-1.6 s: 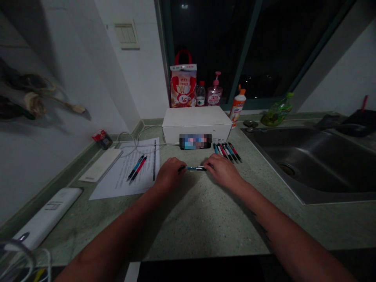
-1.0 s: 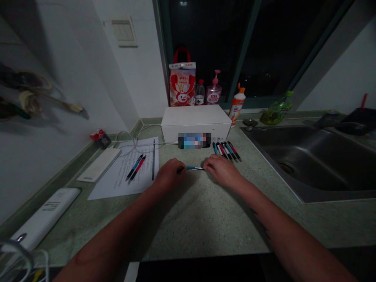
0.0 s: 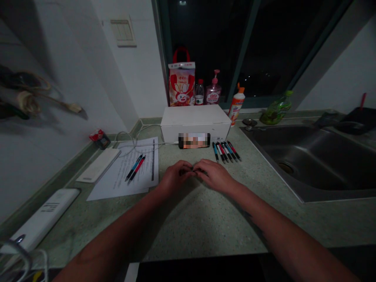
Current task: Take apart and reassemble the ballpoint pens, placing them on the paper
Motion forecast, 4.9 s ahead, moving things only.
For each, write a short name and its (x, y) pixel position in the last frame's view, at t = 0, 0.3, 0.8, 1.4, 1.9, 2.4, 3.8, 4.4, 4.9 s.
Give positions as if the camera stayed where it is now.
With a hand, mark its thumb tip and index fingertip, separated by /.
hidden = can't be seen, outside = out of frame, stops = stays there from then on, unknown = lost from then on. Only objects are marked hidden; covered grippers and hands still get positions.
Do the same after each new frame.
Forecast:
black pen grip section: (192, 169) (193, 165) (193, 165) (193, 167) (193, 168) (198, 178) (193, 170) (193, 168) (196, 167)
left hand: (193, 174)/(191, 169) (187, 167)/(189, 166) (184, 165)/(187, 167) (188, 168)/(189, 169) (189, 169)/(190, 170) (178, 169)/(181, 169) (191, 171)/(191, 170) stops
right hand: (196, 172)/(193, 172) (200, 163)/(200, 168) (199, 166)/(198, 165) (196, 169)/(195, 169) (197, 168)/(194, 169) (196, 182)/(194, 179) (196, 172)/(196, 171) (196, 168)/(195, 170) (196, 171)/(195, 166)

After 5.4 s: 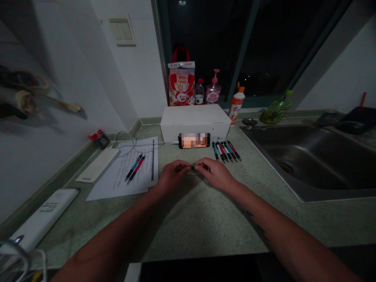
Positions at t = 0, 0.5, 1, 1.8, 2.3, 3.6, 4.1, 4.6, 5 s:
black pen grip section: (193, 168) (194, 168) (198, 181) stops
left hand: (190, 168)/(190, 168) (190, 168)/(190, 169) (191, 180)/(193, 180) (182, 170)/(184, 173) (186, 170)/(189, 171) (182, 171)/(183, 172) (183, 169)/(185, 171) (185, 166)/(186, 169) (186, 168)/(187, 171)
right hand: (195, 169)/(195, 167) (196, 170)/(196, 169) (201, 173)/(201, 172) (203, 171)/(203, 173) (199, 168)/(197, 166) (200, 170)/(198, 169) (200, 169)/(198, 169) (200, 170)/(195, 167) (197, 171)/(195, 169)

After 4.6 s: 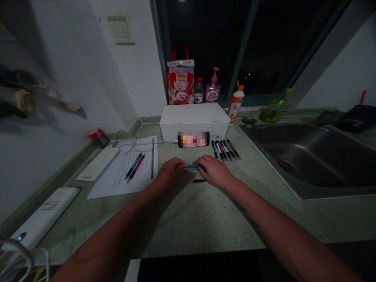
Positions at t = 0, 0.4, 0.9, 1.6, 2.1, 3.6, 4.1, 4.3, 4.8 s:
blue ballpoint pen barrel: (193, 166) (194, 168) (204, 157) (207, 156) (202, 158) (204, 157) (200, 159) (200, 159) (197, 166)
black pen grip section: (199, 181) (199, 181) (199, 181) (199, 181) (199, 181) (199, 183) (184, 158) (185, 160) (189, 166)
thin white ink refill: (193, 172) (193, 172) (195, 171) (191, 158) (191, 159) (198, 153) (194, 158) (194, 160) hidden
left hand: (184, 165)/(186, 167) (186, 167)/(186, 169) (182, 168)/(184, 171) (176, 157)/(181, 158) (177, 158)/(182, 159) (197, 184)/(199, 183) (181, 160)/(184, 158) (183, 161)/(186, 160) (187, 167)/(189, 167)
right hand: (199, 168)/(195, 166) (196, 170)/(194, 168) (204, 160)/(203, 158) (210, 158)/(206, 155) (206, 160)/(202, 158) (205, 160)/(199, 154) (207, 163)/(197, 158) (207, 164)/(196, 159) (196, 168)/(194, 167)

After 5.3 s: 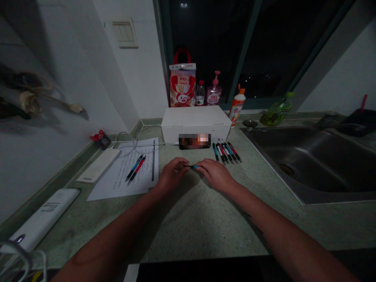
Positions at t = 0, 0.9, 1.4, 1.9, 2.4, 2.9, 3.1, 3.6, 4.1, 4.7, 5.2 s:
blue ballpoint pen barrel: (196, 167) (197, 166) (197, 167) (197, 167) (198, 167) (201, 164) (201, 163) (200, 166) (200, 162) (215, 150) (214, 150)
black pen grip section: (190, 166) (190, 166) (190, 167) (190, 167) (191, 167) (196, 173) (196, 173) (196, 175) (197, 171) (217, 158) (216, 158)
left hand: (188, 168)/(187, 164) (187, 166)/(186, 163) (186, 165)/(186, 164) (186, 165)/(186, 166) (186, 166)/(187, 166) (194, 179)/(193, 179) (194, 181)/(193, 180) (193, 184)/(194, 182) (195, 179)/(194, 177) (194, 176)/(195, 174) (187, 169)/(189, 168)
right hand: (197, 168)/(194, 168) (198, 168)/(195, 167) (197, 168)/(194, 168) (197, 169)/(194, 168) (198, 169)/(194, 169) (204, 156)/(207, 147) (202, 158)/(205, 151) (201, 159)/(202, 154) (198, 164)/(200, 147) (219, 154)/(220, 146) (218, 158)/(219, 154)

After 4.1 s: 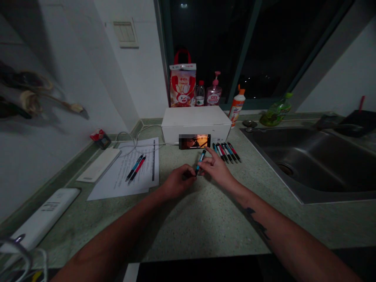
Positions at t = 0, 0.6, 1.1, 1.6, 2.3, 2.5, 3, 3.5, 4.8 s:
blue ballpoint pen barrel: (200, 162) (216, 150) stops
black pen grip section: (197, 171) (217, 158) stops
red ballpoint pen barrel: (140, 165) (140, 165) (140, 165) (160, 166) (193, 168) (197, 165) (196, 164) (196, 165) (199, 168)
black pen grip section: (132, 178) (132, 178) (132, 178) (154, 175) (184, 172) (188, 166) (188, 165) (186, 165) (190, 168)
left hand: (195, 179)/(194, 177) (194, 175)/(195, 173) (187, 169)/(189, 168) (141, 159)/(139, 160) (191, 173)/(193, 170) (187, 167)/(189, 166) (186, 166)/(189, 167) (186, 167)/(188, 165) (188, 170)/(191, 169)
right hand: (198, 163)/(200, 147) (218, 154)/(220, 146) (218, 158)/(219, 154) (217, 157)/(218, 154) (199, 166)/(198, 171) (201, 160)/(205, 167) (202, 160)/(203, 163) (201, 161)/(201, 165) (198, 170)/(196, 171)

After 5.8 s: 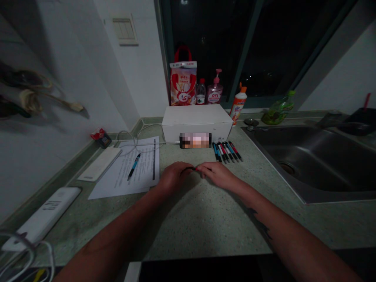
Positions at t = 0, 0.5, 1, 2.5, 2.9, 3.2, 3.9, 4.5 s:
red ballpoint pen barrel: (197, 168) (201, 167) (205, 162) (200, 160) (197, 165) (195, 166) stops
black pen grip section: (192, 168) (192, 167) (189, 164) (192, 181) (192, 181) (192, 181) (191, 173) (185, 169)
thin white ink refill: hidden hidden (197, 164) (204, 180) (204, 180) (204, 180) (197, 173) (197, 169)
right hand: (197, 169)/(196, 173) (198, 170)/(196, 167) (203, 164)/(201, 164) (202, 160)/(198, 159) (202, 167)/(200, 162) (202, 166)/(200, 166) (198, 174)/(198, 175) (203, 169)/(202, 170)

